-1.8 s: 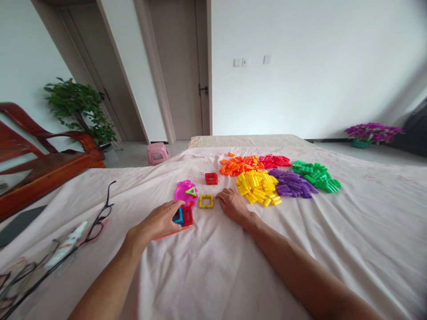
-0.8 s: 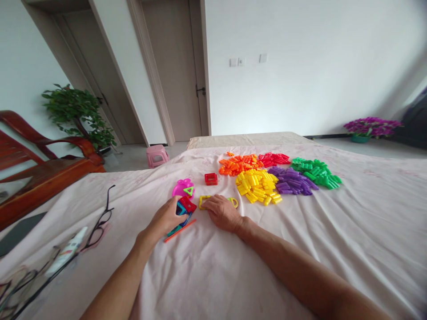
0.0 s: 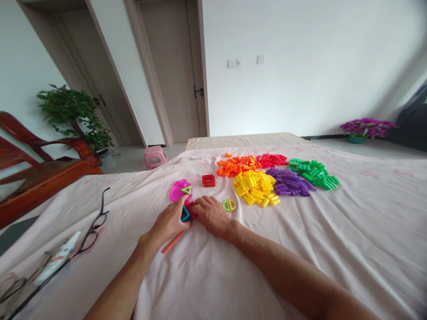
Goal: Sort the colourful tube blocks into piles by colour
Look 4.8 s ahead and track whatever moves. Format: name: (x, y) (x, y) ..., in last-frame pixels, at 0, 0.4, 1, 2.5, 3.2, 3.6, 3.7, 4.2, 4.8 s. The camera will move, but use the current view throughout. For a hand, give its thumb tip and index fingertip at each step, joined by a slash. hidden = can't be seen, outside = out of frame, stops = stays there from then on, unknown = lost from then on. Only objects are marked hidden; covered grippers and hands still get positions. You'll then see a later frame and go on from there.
blue square magnetic tile stack: (185, 214) (184, 213) (184, 214) (199, 196) (195, 205) stops
left hand: (188, 220)/(191, 198) (187, 221)/(191, 198) (185, 221)/(191, 199) (192, 197)/(191, 190) (196, 202)/(197, 200) stops
right hand: (193, 217)/(192, 213) (194, 217)/(195, 215) (193, 217)/(194, 216) (203, 193)/(198, 191) (197, 202)/(192, 194) (194, 216)/(191, 191) (197, 216)/(189, 193) (197, 214)/(192, 198) (199, 212)/(191, 197)

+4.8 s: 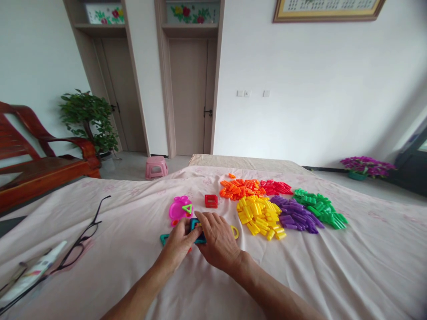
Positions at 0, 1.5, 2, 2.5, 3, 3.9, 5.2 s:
blue square magnetic tile stack: (197, 230) (210, 188) stops
red rectangular magnetic tile stack: (191, 235) (191, 235) (191, 235) (191, 235) (191, 235) (191, 235) (199, 229)
yellow square magnetic tile: (207, 226) (207, 226) (207, 226) (207, 226) (208, 224) (217, 215) (217, 215)
left hand: (203, 225)/(198, 225) (153, 214)/(157, 213) (153, 215)/(157, 213) (152, 215)/(157, 213) (153, 215)/(156, 214) (154, 216)/(156, 214) (188, 233)/(189, 232)
right hand: (200, 237)/(195, 218) (211, 188)/(207, 179) (210, 204)/(204, 201) (209, 207)/(203, 197) (210, 233)/(205, 218) (202, 226)/(195, 220) (200, 237)/(193, 219)

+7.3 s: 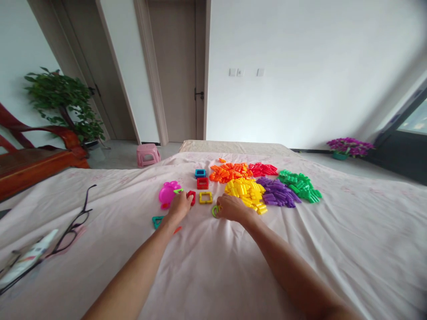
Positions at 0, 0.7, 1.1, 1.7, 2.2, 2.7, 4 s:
semicircular magnetic tile stack: (216, 211) (205, 216) (211, 211) (206, 213) (205, 212) (206, 217) (204, 222)
right hand: (219, 213)/(218, 207) (205, 215)/(205, 213) (211, 204)/(211, 204) (206, 210)/(204, 208) (205, 205)/(204, 203) (204, 208)/(207, 213) (204, 213)/(202, 212)

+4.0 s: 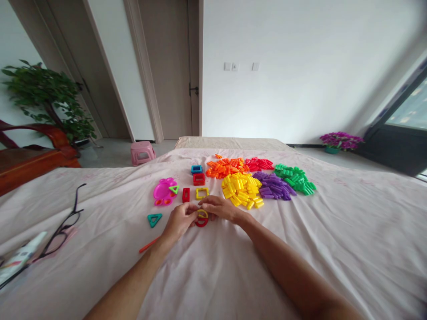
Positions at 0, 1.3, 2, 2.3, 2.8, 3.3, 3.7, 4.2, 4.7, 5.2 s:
semicircular magnetic tile stack: (202, 218) (203, 213) (202, 205) (201, 209) (214, 193) stops
green and purple triangular tile: (174, 189) (174, 189) (174, 189) (174, 189) (174, 189) (174, 189) (179, 188) (183, 181) (188, 180) (188, 180)
left hand: (202, 211)/(198, 211) (200, 208)/(202, 206) (197, 205)/(197, 203) (198, 210)/(200, 205) (167, 193)/(168, 191) (168, 193)/(171, 187) (176, 193)/(182, 189) (183, 180)/(183, 181) (184, 179)/(184, 178) (156, 221)/(157, 215)
right hand: (201, 208)/(199, 207) (202, 208)/(201, 205) (202, 208)/(197, 201) (201, 210)/(196, 209) (218, 193)/(215, 189) (213, 196)/(211, 194) (213, 192)/(212, 188) (216, 192)/(216, 193) (216, 193)/(214, 193) (215, 194)/(213, 193)

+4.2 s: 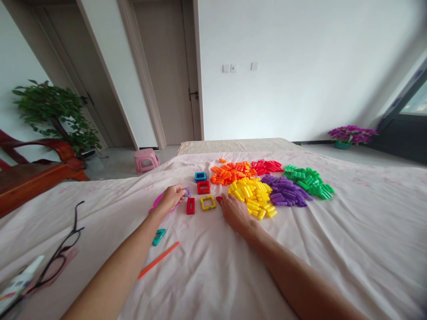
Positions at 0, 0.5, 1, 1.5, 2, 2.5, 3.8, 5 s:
teal triangular magnetic tile: (159, 236) (159, 236) (157, 235) (190, 222) (199, 224) (205, 223) stops
orange plastic stick: (159, 260) (159, 260) (159, 260) hidden hidden hidden (187, 237) (186, 237)
pink plastic toy plate: (161, 202) (161, 202) (161, 202) (161, 202) (161, 202) (161, 202) (161, 202) (175, 189)
left hand: (186, 190)/(187, 190) (187, 189)/(187, 188) (159, 239)/(160, 231) (187, 228)/(193, 222) (195, 227)/(201, 219) (193, 232)/(205, 233) (173, 225)/(183, 224) (162, 196)/(164, 192)

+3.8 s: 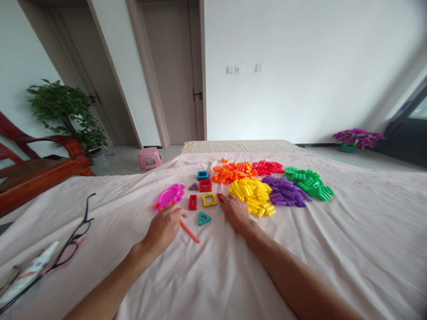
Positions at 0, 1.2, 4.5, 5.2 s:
pink plastic toy plate: (169, 196) (179, 186) stops
left hand: (177, 218)/(185, 218) (166, 192)/(167, 189) (137, 229)/(136, 223) (137, 230)/(138, 222)
right hand: (220, 200)/(222, 202) (225, 202)/(219, 197) (217, 212)/(210, 211) (216, 211)/(210, 210)

